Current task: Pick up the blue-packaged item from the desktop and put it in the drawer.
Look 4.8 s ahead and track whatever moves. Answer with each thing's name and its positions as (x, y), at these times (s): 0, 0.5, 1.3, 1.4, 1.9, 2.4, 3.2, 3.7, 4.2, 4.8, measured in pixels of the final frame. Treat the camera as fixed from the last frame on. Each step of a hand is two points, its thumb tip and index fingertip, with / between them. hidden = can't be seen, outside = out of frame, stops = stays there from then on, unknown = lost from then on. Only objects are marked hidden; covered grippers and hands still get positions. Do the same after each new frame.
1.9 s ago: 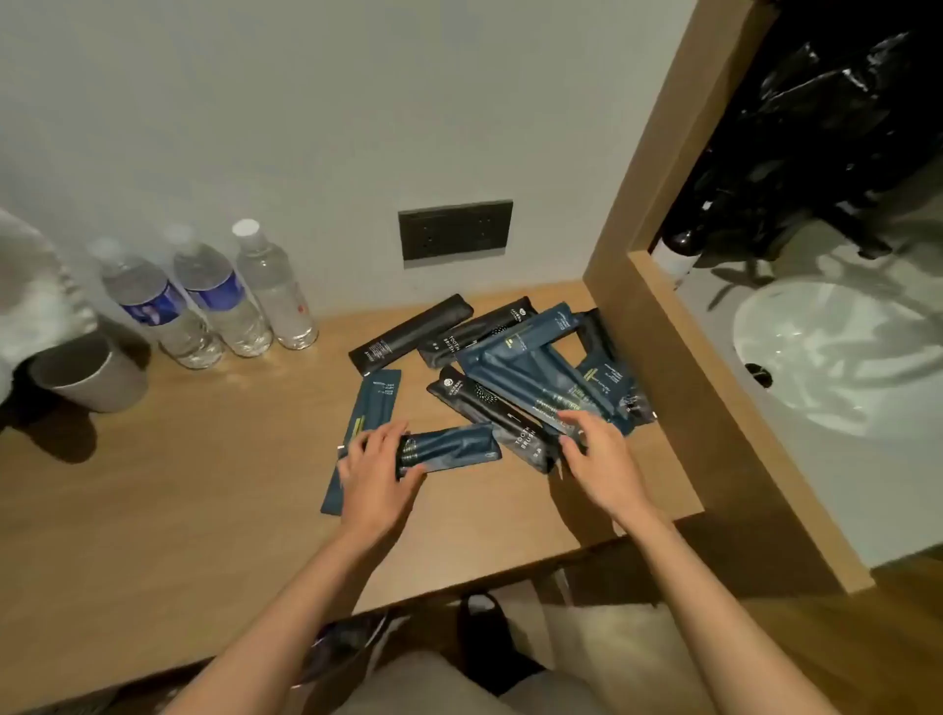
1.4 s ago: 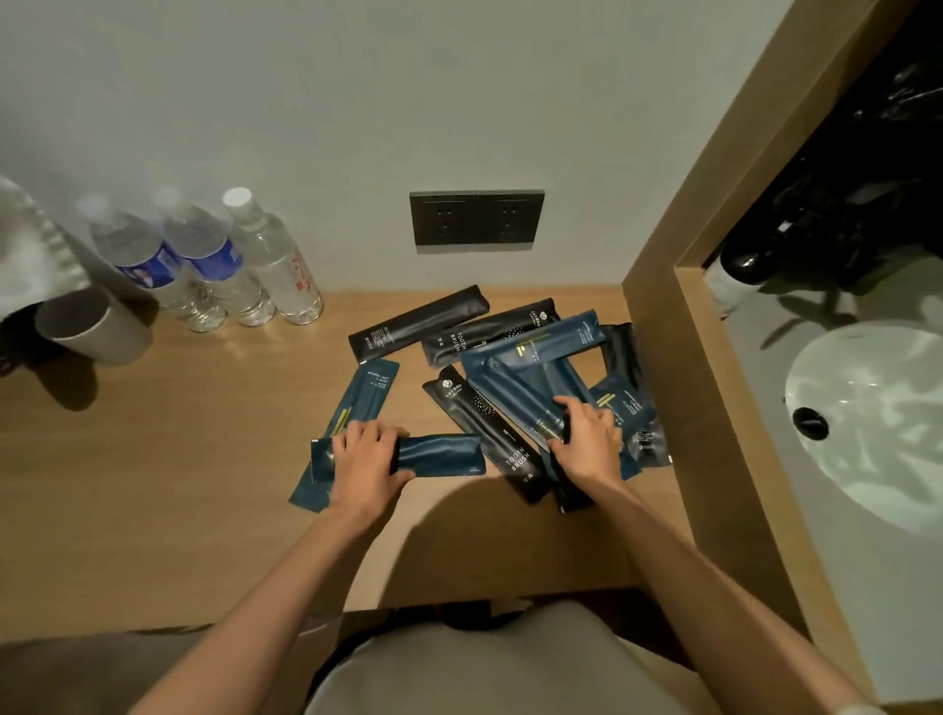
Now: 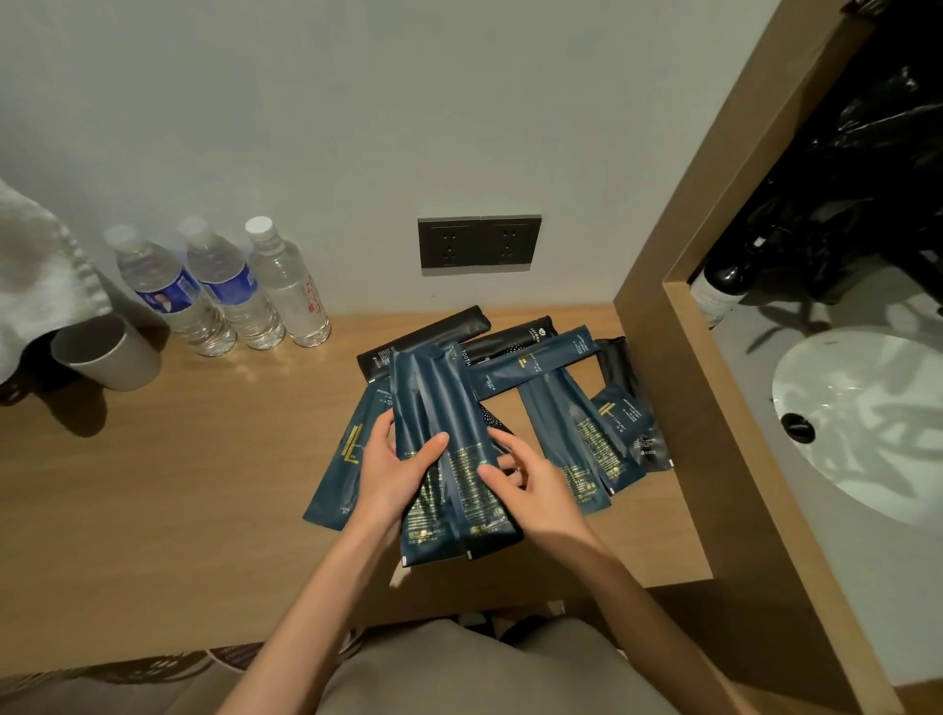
blue toiletry packet: (418, 457) (406, 467) (411, 489) (417, 505) (388, 643) outside outside outside outside outside
blue toiletry packet: (466, 450) (455, 462) (466, 485) (475, 501) (454, 655) outside outside outside outside outside
blue toiletry packet: (560, 439) (556, 431) (613, 449) (614, 473) (576, 685) outside outside outside outside outside
left hand: (450, 433)/(413, 403) (444, 433)/(389, 407) (453, 457)/(390, 422) (457, 475)/(396, 435) (440, 634)/(406, 573) outside outside outside outside outside
right hand: (484, 464)/(486, 427) (543, 456)/(564, 413) (606, 447)/(614, 427) (606, 468)/(610, 447) (572, 669)/(569, 642) outside outside outside outside outside

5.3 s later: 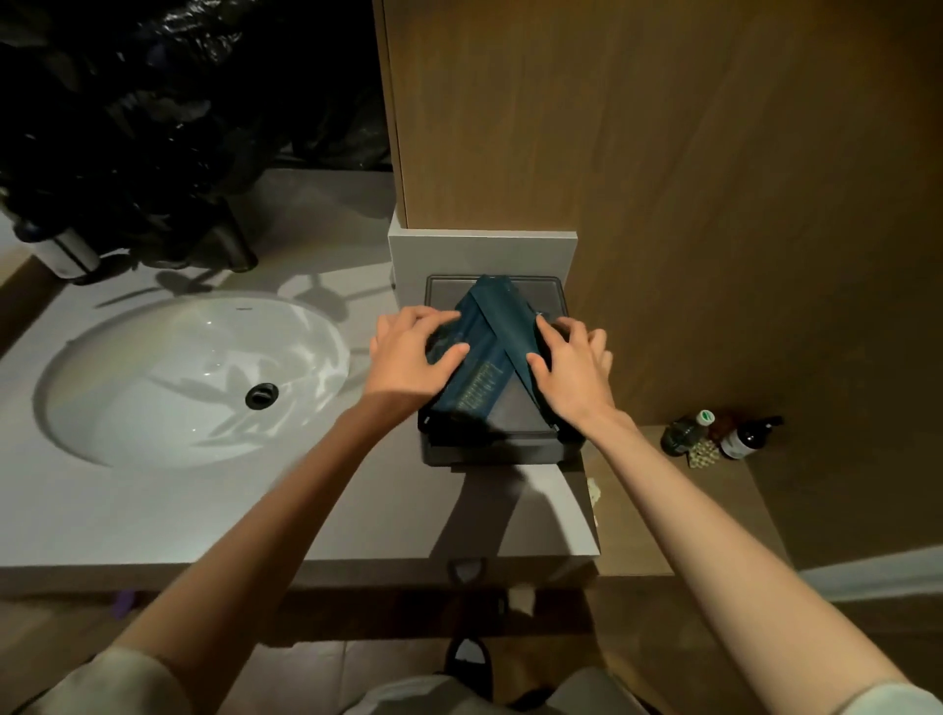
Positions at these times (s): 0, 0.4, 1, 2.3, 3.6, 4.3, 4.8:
blue toiletry packet: (449, 336) (435, 342) (435, 342) (435, 342) (435, 342) (442, 326) (425, 313)
blue toiletry packet: (480, 376) (465, 387) stops
blue toiletry packet: (523, 342) (525, 342) (525, 342) (525, 342) (525, 342) (516, 327) (516, 307)
dark gray box drawer: (495, 453) (495, 453) (495, 453) (504, 488) (513, 554) stops
left hand: (465, 342)/(457, 311) (456, 436)/(470, 406) (395, 470)/(397, 459) (438, 492)/(433, 503) (426, 616)/(404, 555) (447, 358)/(416, 319) (413, 344)/(391, 330)
right hand: (534, 350)/(543, 314) (528, 422)/(517, 398) (525, 442)/(514, 410) (527, 436)/(514, 410) (520, 446)/(514, 410) (520, 377)/(523, 333) (549, 349)/(543, 314)

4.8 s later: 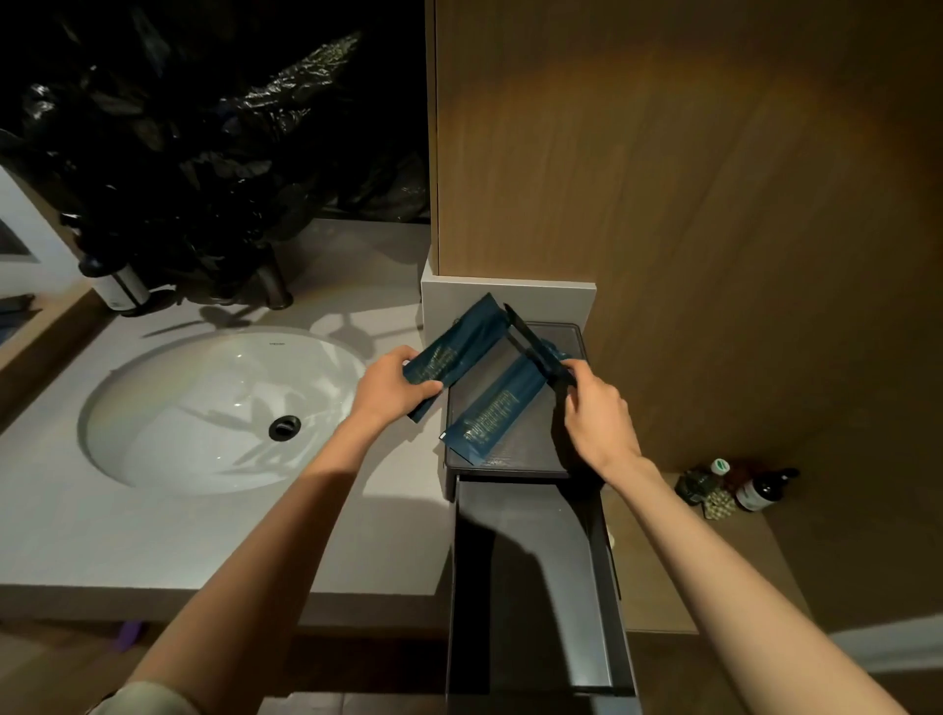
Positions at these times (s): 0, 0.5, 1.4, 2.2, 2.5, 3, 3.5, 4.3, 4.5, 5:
blue toiletry packet: (454, 354) (435, 415) (397, 532) (416, 538) (416, 536) (428, 494) (546, 493) (563, 593) (568, 629) (510, 575)
blue toiletry packet: (542, 351) (546, 447) (548, 636) (474, 618) (474, 618) outside stops
left hand: (442, 383)/(421, 368) (427, 472)/(440, 447) (427, 596)/(417, 558) (459, 612)/(436, 561) (460, 612)/(437, 561) (363, 591)/(404, 526) (506, 638)/(527, 627) (510, 573)/(494, 521) (465, 560)/(434, 508) (464, 596)/(448, 536)
right hand: (571, 392)/(565, 359) (558, 448)/(553, 437) (567, 585)/(559, 573) (504, 633)/(504, 537) (502, 653)/(491, 549) (492, 525)/(501, 462) (563, 482)/(560, 461) (562, 564)/(569, 512) (569, 601)/(561, 549) (517, 558)/(523, 515)

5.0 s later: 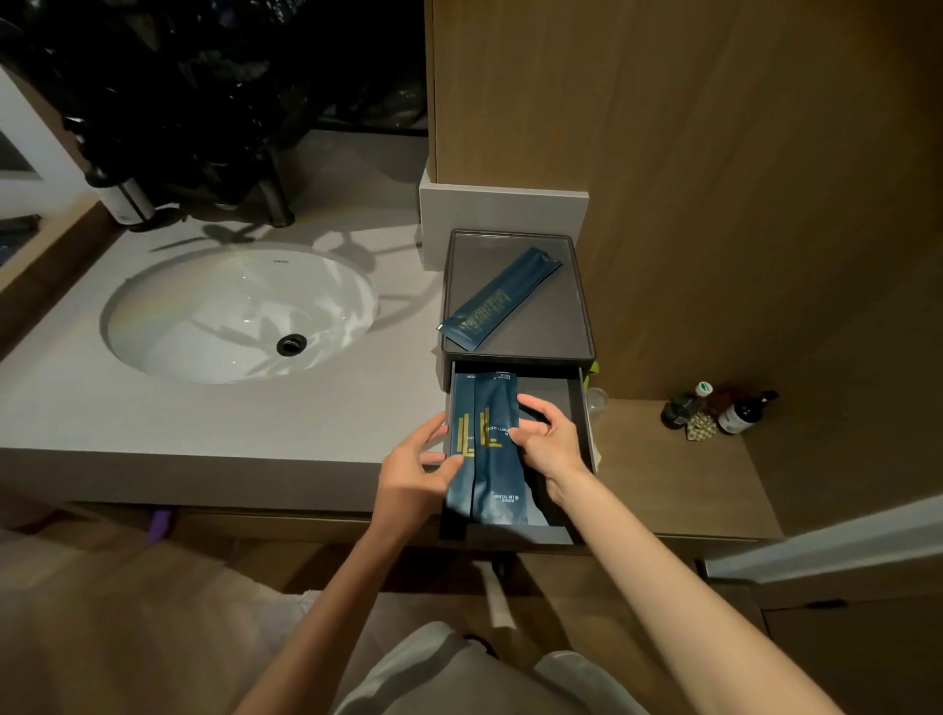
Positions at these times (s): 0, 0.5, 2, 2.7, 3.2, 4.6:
blue toiletry packet: (500, 299) (500, 299) (513, 282) (501, 266) (525, 346) (518, 450)
left hand: (458, 456)/(444, 410) (458, 457)/(449, 413) (510, 321)/(492, 280) (484, 294)/(480, 256) (508, 383)/(501, 339) (494, 463)/(490, 413)
right hand: (507, 435)/(513, 399) (500, 492)/(489, 409) (543, 357)/(536, 331) (544, 348)/(536, 318) (540, 323)/(561, 278) (522, 421)/(521, 387)

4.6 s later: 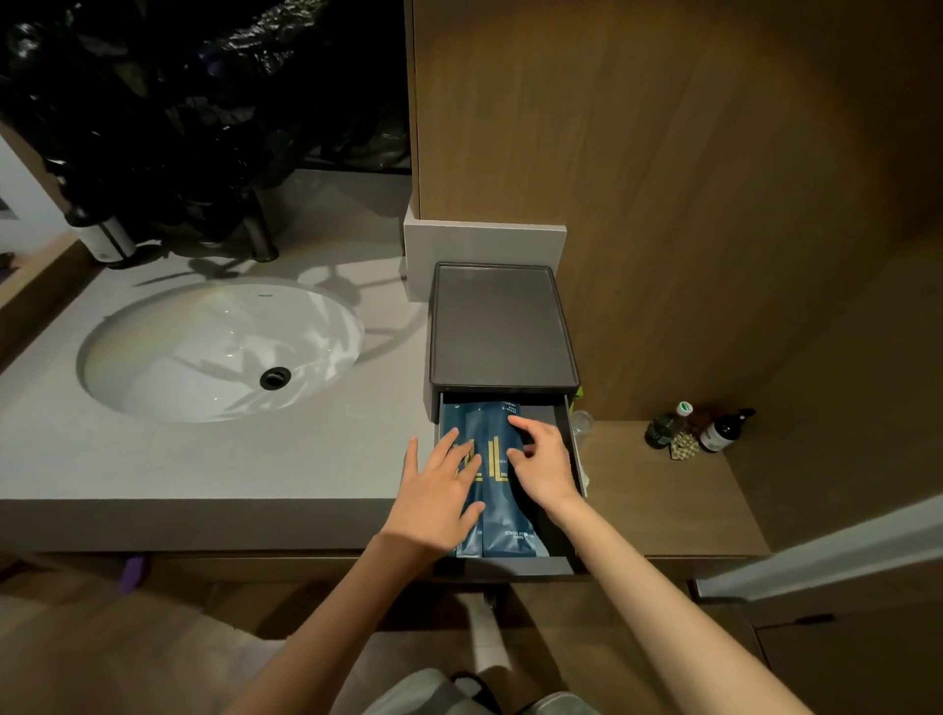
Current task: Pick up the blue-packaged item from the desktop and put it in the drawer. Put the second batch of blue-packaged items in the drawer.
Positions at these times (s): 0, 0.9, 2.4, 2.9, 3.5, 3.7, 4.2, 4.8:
blue toiletry packet: hidden hidden (4, 330) (4, 330) (4, 330) (4, 330) (5, 330) (41, 346)
left hand: (485, 493)/(479, 443) (484, 494)/(483, 444) outside outside outside outside outside outside
right hand: (511, 449)/(509, 415) (496, 512)/(488, 442) outside outside outside outside outside outside/(9, 319)

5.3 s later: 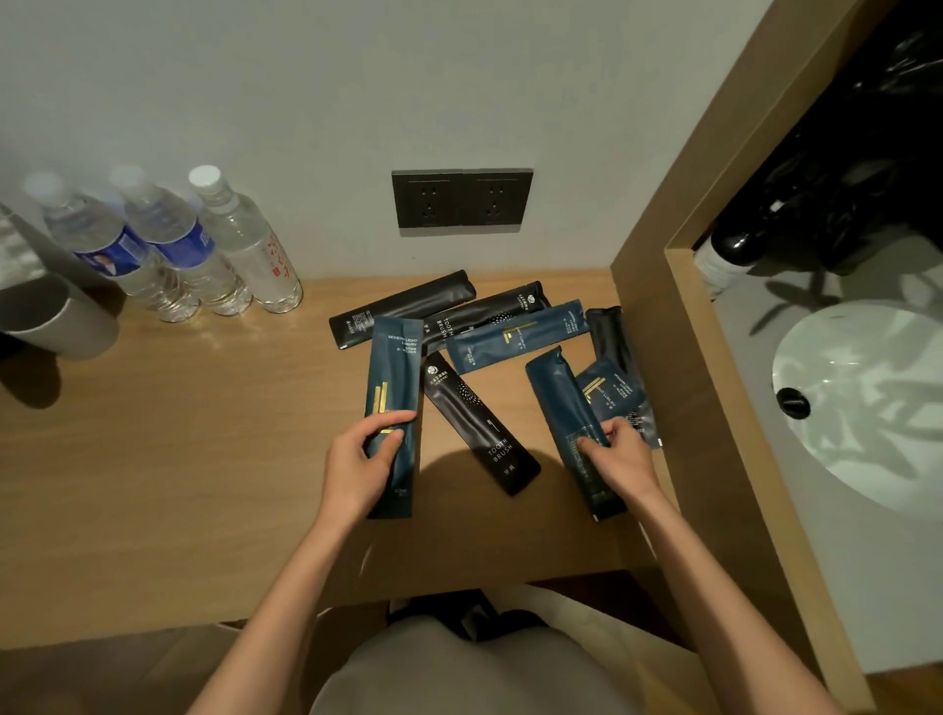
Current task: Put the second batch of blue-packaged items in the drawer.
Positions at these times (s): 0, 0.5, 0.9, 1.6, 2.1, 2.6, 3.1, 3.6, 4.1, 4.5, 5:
blue toiletry packet: (392, 416) (473, 400) (425, 393) (365, 405) (372, 394) (365, 386) (400, 507) outside outside outside outside
blue toiletry packet: (576, 431) (493, 388) (443, 393) (392, 413) (396, 401) (390, 389) (424, 512) outside outside outside outside
blue toiletry packet: (516, 336) (516, 336) (516, 336) (514, 336) (518, 335) (527, 279) (581, 571) outside outside outside outside
left hand: (400, 431)/(413, 408) (494, 394)/(505, 411) (436, 385)/(440, 399) (372, 386)/(378, 394) (380, 377)/(387, 382) (372, 367)/(379, 371) (399, 502)/(406, 495) outside outside outside outside
right hand: (578, 436)/(590, 435) (545, 430)/(536, 417) (489, 448)/(482, 412) (514, 353)/(504, 316) (510, 347)/(510, 321) (510, 269)/(510, 252) (561, 518)/(567, 481) outside outside outside outside

